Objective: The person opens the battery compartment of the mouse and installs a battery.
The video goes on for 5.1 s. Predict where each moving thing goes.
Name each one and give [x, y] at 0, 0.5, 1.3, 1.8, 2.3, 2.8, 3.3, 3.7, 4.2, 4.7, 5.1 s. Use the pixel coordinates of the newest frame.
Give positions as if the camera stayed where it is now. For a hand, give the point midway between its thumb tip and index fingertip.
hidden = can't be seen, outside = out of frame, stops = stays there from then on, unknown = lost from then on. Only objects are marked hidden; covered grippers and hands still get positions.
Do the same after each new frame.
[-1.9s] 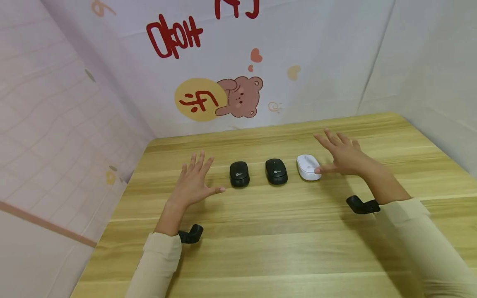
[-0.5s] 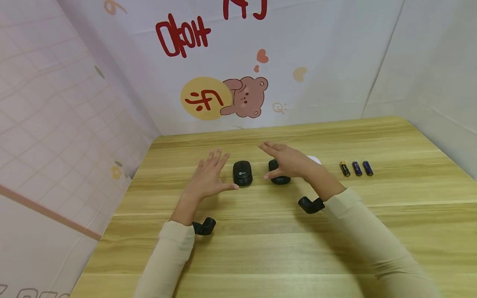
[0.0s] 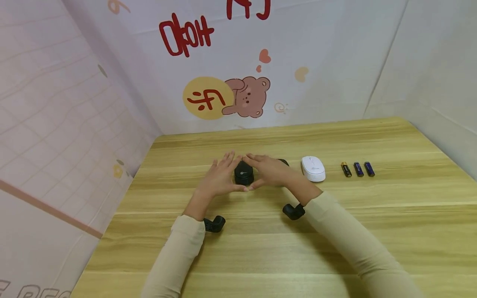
black wireless mouse: [244, 173] [245, 175] [244, 175] [244, 174] [244, 169] [244, 170] [247, 176] [251, 176] [257, 178] stops
black battery cover: hidden hidden hidden hidden hidden hidden hidden [249, 163] [256, 163] [261, 161] [261, 160]
left hand: [244, 172] [245, 176] [245, 174] [246, 174] [247, 164] [247, 164] [248, 165] [254, 167] [260, 169] [262, 165] [263, 164]
right hand: [246, 173] [243, 177] [245, 176] [245, 175] [245, 164] [248, 162] [250, 164] [254, 165] [261, 164] [260, 167] [261, 169]

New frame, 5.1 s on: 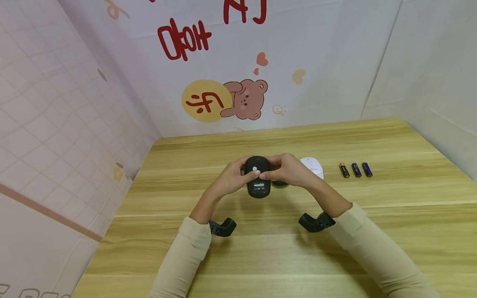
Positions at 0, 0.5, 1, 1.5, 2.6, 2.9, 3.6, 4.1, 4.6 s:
black battery cover: [259, 161] [260, 161] [260, 161] [260, 161] [260, 157] [261, 155] [263, 151] [260, 150] [260, 146]
right hand: [258, 170] [261, 169] [261, 170] [261, 171] [262, 170] [262, 170] [262, 165] [260, 162] [259, 158]

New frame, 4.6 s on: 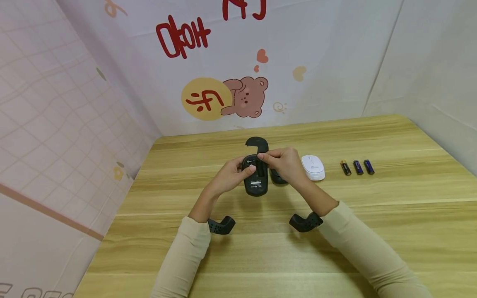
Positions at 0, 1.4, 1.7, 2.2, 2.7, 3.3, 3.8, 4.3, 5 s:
black wireless mouse: [255, 175] [245, 178] [237, 177] [227, 173] [222, 171] [219, 169] [221, 168] [221, 170] [225, 170]
black battery cover: [260, 144] [259, 148] [255, 154] [249, 166] [249, 174] [248, 180] stops
left hand: [256, 164] [245, 168] [237, 167] [227, 164] [221, 162] [218, 161] [220, 160] [221, 161] [225, 162]
right hand: [259, 157] [257, 160] [253, 166] [250, 178] [249, 185] [250, 191] [250, 193] [251, 193] [265, 171]

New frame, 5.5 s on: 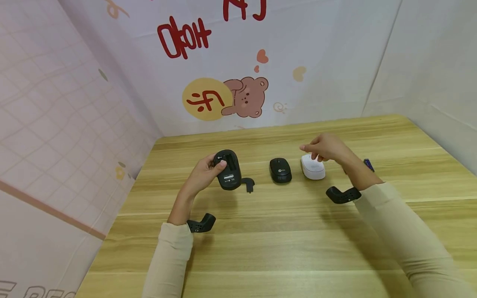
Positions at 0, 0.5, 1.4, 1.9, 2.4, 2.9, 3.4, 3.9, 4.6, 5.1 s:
black wireless mouse: [227, 170] [228, 170] [228, 170] [227, 170] [228, 170] [229, 171] [229, 170] [230, 170] [234, 171] [241, 173]
black and gold battery: [346, 167] [346, 167] [345, 166] [344, 165] [338, 157] [326, 153] [316, 154] [313, 159] [305, 160] [286, 156]
left hand: [227, 161] [227, 161] [227, 162] [227, 162] [228, 162] [229, 162] [229, 162] [229, 162] [234, 163] [241, 163]
right hand: [306, 152] [342, 153] [345, 167] [343, 166] [339, 158] [327, 155] [316, 156] [312, 159] [304, 157] [286, 152]

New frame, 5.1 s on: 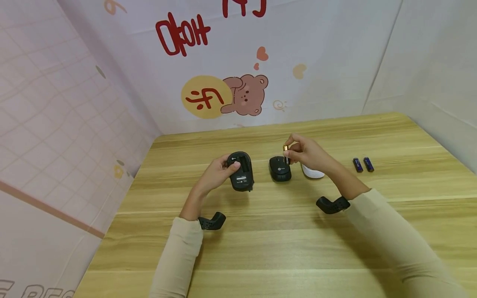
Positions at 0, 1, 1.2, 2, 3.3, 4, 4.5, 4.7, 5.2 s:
black wireless mouse: [240, 171] [246, 176] [247, 176] [250, 177] stops
black and gold battery: [286, 155] [268, 158] [264, 159] [255, 163] [255, 172] stops
left hand: [240, 162] [247, 166] [247, 167] [251, 167] stops
right hand: [286, 151] [269, 153] [265, 153] [258, 155] [254, 165] [253, 167] [254, 164] stops

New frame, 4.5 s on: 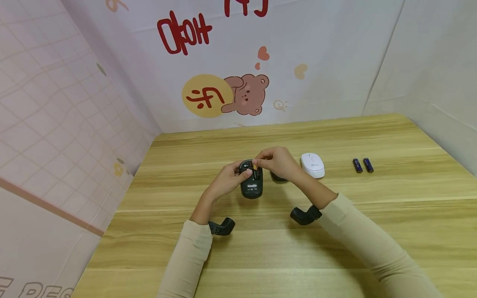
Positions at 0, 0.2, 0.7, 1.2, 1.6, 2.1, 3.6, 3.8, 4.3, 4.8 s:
black wireless mouse: [251, 179] [251, 179] [251, 178] [251, 177] [252, 176] [251, 174] [251, 176] [250, 177] [245, 177] [230, 172]
black and gold battery: [256, 171] [256, 171] [256, 171] [255, 170] [256, 169] [256, 170] [255, 171] [255, 172] [250, 173] [234, 166]
left hand: [252, 167] [253, 167] [253, 167] [253, 167] [254, 165] [253, 164] [253, 166] [253, 166] [244, 166] [229, 162]
right hand: [254, 163] [255, 163] [253, 162] [253, 162] [254, 161] [254, 161] [254, 162] [254, 163] [256, 163] [266, 157]

